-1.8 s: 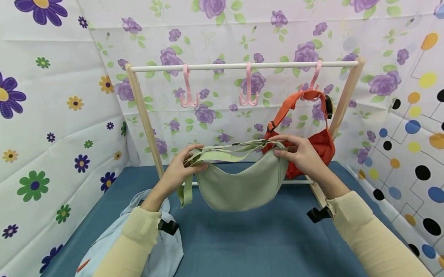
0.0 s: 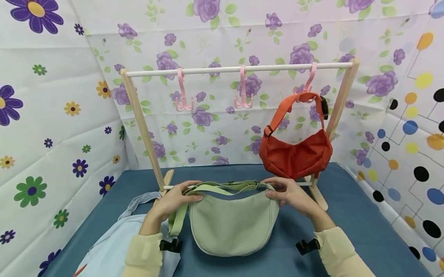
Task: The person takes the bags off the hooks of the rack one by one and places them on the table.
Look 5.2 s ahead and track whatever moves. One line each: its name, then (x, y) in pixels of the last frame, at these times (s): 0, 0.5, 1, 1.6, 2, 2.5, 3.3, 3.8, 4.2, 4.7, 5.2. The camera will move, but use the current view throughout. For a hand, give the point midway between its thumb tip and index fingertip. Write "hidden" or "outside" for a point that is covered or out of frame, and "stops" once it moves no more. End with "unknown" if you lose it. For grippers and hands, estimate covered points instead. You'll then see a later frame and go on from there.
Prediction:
left hand: (201, 187) (201, 191) (199, 194) (198, 197) (197, 199) (197, 196) (206, 181) (208, 181) (214, 183) (226, 188) (233, 190)
right hand: (261, 187) (258, 190) (255, 196) (252, 201) (251, 203) (254, 200) (260, 187) (267, 180) (273, 176) (278, 173) (281, 170)

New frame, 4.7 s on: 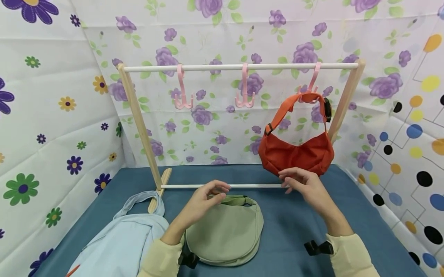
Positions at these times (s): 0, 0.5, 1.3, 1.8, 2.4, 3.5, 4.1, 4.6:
left hand: (226, 190) (233, 192) (241, 177) (249, 159) (250, 153) (252, 138) (260, 129) (263, 126)
right hand: (278, 175) (282, 172) (292, 157) (300, 143) (307, 126) (315, 79) (308, 72) (303, 71)

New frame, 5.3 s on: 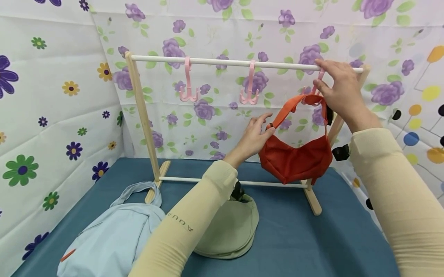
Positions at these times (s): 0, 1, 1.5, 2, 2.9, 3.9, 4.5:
red-orange shoulder bag: (296, 160) (296, 160) (296, 160) (296, 160) (296, 160) (293, 184) (290, 183)
left hand: (269, 120) (290, 106) (292, 104) (296, 99) (312, 96) (302, 108) (299, 105)
right hand: (309, 72) (310, 73) (310, 73) (310, 73) (310, 73) (321, 106) (301, 152)

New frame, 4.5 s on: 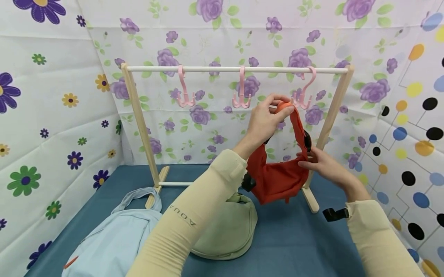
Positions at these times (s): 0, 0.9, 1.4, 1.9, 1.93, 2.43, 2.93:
red-orange shoulder bag: (279, 180) (288, 175) (292, 167) (305, 166) (307, 167) (309, 178) (313, 190)
left hand: (287, 106) (249, 149) (255, 164) (254, 172) (254, 172) (254, 171) (258, 174)
right hand: (293, 152) (312, 134) (304, 122) (326, 121) (328, 121) (348, 138) (356, 156)

